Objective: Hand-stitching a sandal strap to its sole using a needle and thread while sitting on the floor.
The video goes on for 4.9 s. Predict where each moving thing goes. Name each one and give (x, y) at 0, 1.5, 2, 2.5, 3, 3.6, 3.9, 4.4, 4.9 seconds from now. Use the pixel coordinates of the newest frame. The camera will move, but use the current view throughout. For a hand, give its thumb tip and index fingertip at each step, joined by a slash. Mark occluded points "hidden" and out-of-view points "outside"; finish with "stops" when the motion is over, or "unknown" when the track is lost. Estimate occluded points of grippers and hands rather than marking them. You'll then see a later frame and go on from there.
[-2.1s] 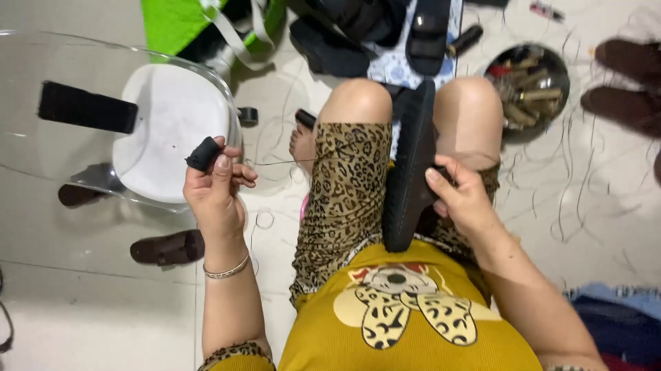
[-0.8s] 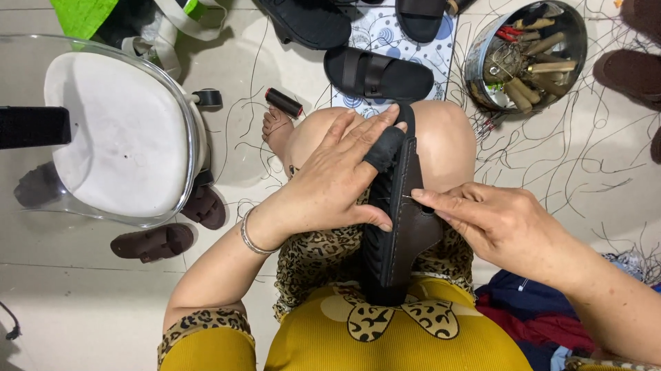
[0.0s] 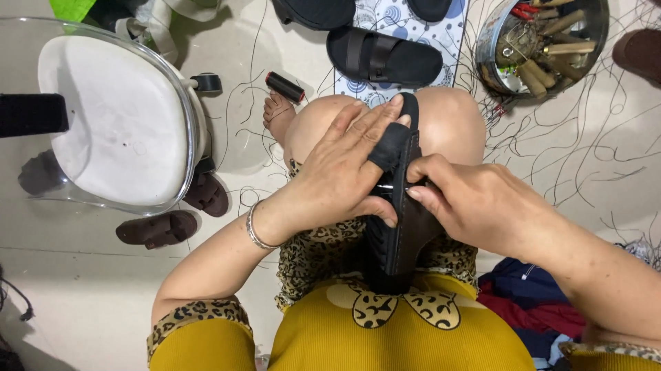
black-soled sandal with brown strap: (399, 196) (398, 213) (396, 206) (396, 206) (396, 206) (400, 203) (400, 203) (401, 196) (390, 203)
stitching awl with dark handle: (421, 187) hidden hidden (503, 242) (643, 109) (459, 196) (465, 198) (433, 181) (566, 193)
dark stitching thread: hidden hidden (459, 192) (376, 163) (331, 153) (304, 148) (304, 148) (331, 178) (437, 193)
left hand: (395, 227)/(404, 119) (399, 256)/(393, 254) (358, 230)/(351, 221) (370, 132)/(362, 156) (221, 61)/(225, 67) (380, 223)/(388, 128) (388, 224)/(392, 132) (339, 248)/(348, 231) (347, 183)/(344, 166)
right hand: (421, 192)/(423, 175) (433, 219)/(409, 211) outside (467, 244)/(461, 238) (602, 103)/(645, 58) (459, 213)/(420, 191) (478, 218)/(429, 183) (429, 191)/(435, 163) (546, 216)/(522, 155)

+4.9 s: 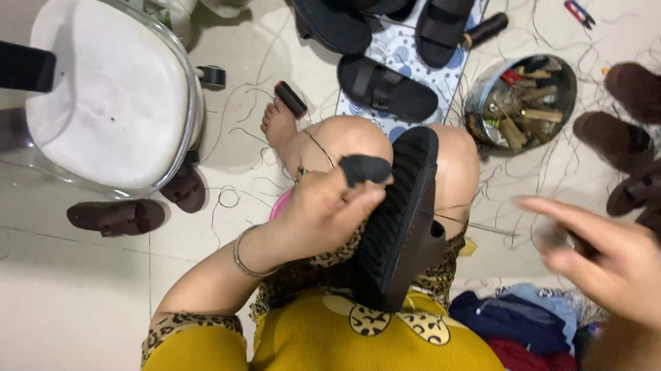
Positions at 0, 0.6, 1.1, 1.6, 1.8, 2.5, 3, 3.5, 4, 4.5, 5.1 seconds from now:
stitching awl with dark handle: (563, 239) (490, 266) (496, 244) (500, 225) (502, 218) (515, 213) (470, 221) (470, 225) (436, 211) (446, 213) (446, 207)
dark stitching thread: (454, 220) (467, 213) (422, 213) (356, 174) (453, 190) (462, 192) (478, 189) (478, 189) (436, 195) (394, 202) (397, 194)
left hand: (379, 195)/(382, 179) (386, 200)/(390, 164) (365, 203)/(359, 197) (309, 171)/(307, 179) (389, 245)/(363, 248) (393, 247)/(367, 253) (396, 205)/(394, 130) (400, 241)/(420, 168) (411, 237)/(428, 151) (393, 193)/(378, 196) (375, 265)/(382, 251)
right hand: (543, 257)/(527, 199) (456, 273)/(456, 274) (454, 209)/(459, 214) (638, 171)/(638, 157) (478, 206)/(484, 169) (494, 201)/(489, 209) (468, 232)/(443, 206) (470, 237)/(439, 214) (442, 218)/(445, 198) (438, 223)/(447, 197) (438, 215)/(449, 190)

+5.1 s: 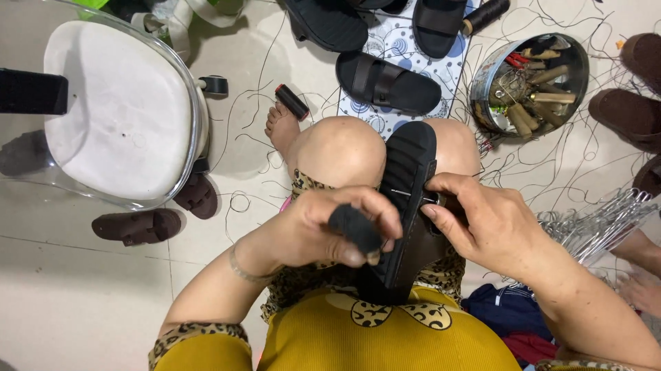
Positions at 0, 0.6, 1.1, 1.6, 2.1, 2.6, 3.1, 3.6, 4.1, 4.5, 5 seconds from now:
black-soled sandal with brown strap: (406, 213) (405, 211) (405, 211) (405, 211) (405, 211) (405, 211) (404, 222) (401, 227) (409, 218) (401, 220) (407, 214)
stitching awl with dark handle: (439, 199) (565, 229) (543, 225) (519, 220) (491, 215) (591, 160) (463, 219) (434, 202) (450, 202) (619, 187) (467, 206)
dark stitching thread: (382, 190) (457, 208) (392, 194) (453, 174) (459, 155) (460, 176) (458, 164) (458, 164) (401, 191) (437, 166) (441, 153)
left hand: (366, 261)/(372, 247) (365, 190)/(370, 167) (340, 182)/(339, 153) (329, 187)/(316, 195) (408, 225)/(359, 224) (243, 137)/(243, 149) (398, 237)/(366, 194) (408, 232)/(395, 168) (382, 235)/(390, 218) (360, 170)/(365, 158) (394, 229)/(368, 224)
right hand: (432, 208)/(440, 182) (551, 233)/(530, 185) (469, 202)/(458, 191) unknown

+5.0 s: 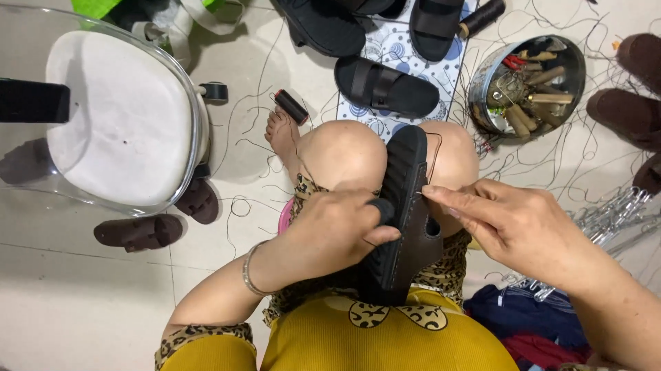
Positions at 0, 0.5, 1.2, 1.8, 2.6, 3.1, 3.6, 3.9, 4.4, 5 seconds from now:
black-soled sandal with brown strap: (405, 216) (401, 221) (406, 221) (406, 221) (406, 221) (406, 221) (406, 221) (411, 222) (397, 194) (392, 211)
stitching awl with dark handle: (465, 206) (440, 198) (577, 227) hidden hidden (573, 188) (541, 203) (459, 200) (429, 186) (476, 235)
dark stitching thread: (436, 155) (380, 200) (458, 205) (427, 197) (453, 185) (451, 188) (362, 172) (353, 171) hidden hidden
left hand: (392, 231)/(366, 227) (360, 253)/(342, 244) (368, 182)/(373, 174) (366, 185)/(373, 163) (356, 201)/(357, 198) (367, 220)/(359, 213) (352, 208)/(323, 157) (422, 288)/(386, 194) (399, 252)/(378, 192) (380, 230)/(358, 243)
right hand: (464, 215)/(429, 192) (433, 201)/(438, 178) (552, 227)/(537, 177) (464, 176)/(454, 163) outside (580, 186)/(574, 149) (496, 202)/(489, 203) (453, 198)/(450, 182) (435, 172)/(441, 178) (449, 231)/(450, 197)

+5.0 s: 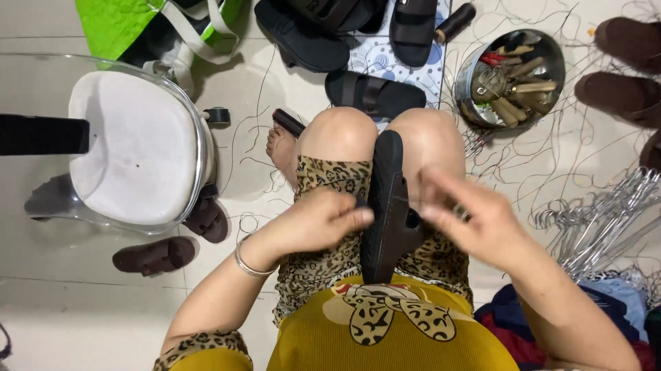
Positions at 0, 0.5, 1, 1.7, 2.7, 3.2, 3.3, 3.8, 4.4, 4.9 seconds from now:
stitching awl with dark handle: (460, 211) (449, 223) (445, 210) (441, 196) (530, 215) (444, 212) hidden hidden hidden (447, 196)
dark stitching thread: hidden (437, 180) (425, 182) (436, 177) (424, 197) (333, 171) (331, 171) (427, 188) (349, 154) (429, 165)
left hand: (368, 214)/(349, 229) (365, 100)/(387, 106) (279, 119)/(268, 89) (376, 203)/(377, 144) (346, 180)/(355, 144) (287, 144)/(277, 127) (278, 144)/(266, 127) (353, 215)/(334, 232) (312, 53)/(337, 55) (322, 144)/(313, 110)
right hand: (435, 211)/(432, 178) (432, 211)/(417, 229) (474, 189)/(458, 159) (452, 211)/(410, 182) (515, 220)/(490, 179) (424, 212)/(428, 190) (425, 200)/(418, 192) (618, 113)/(609, 109) (436, 198)/(433, 226) (445, 206)/(420, 184)

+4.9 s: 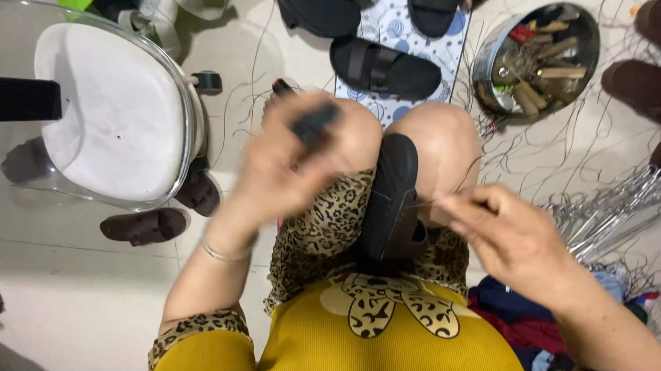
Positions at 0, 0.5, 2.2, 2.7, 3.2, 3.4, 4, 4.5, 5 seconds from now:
stitching awl with dark handle: (470, 209) (466, 210) hidden (478, 246) (555, 177) (482, 202) (478, 193) (443, 184) (579, 214)
dark stitching thread: (460, 183) (461, 177) (451, 191) (401, 132) (341, 155) (469, 165) (469, 165) (299, 154) (453, 197)
left hand: (335, 148)/(327, 107) (391, 216)/(385, 167) (368, 222)/(338, 231) (404, 62)/(411, 56) (260, 59)/(243, 47) (390, 209)/(360, 178) (403, 218)/(383, 182) (355, 228)/(365, 216) (350, 184)/(349, 141)
right hand: (465, 219)/(441, 194) (463, 219)/(432, 193) outside/(653, 77) (445, 246)/(436, 244) (532, 180)/(536, 140) (483, 221)/(442, 194) (492, 215)/(459, 187) (439, 191)/(446, 164) (555, 230)/(535, 169)

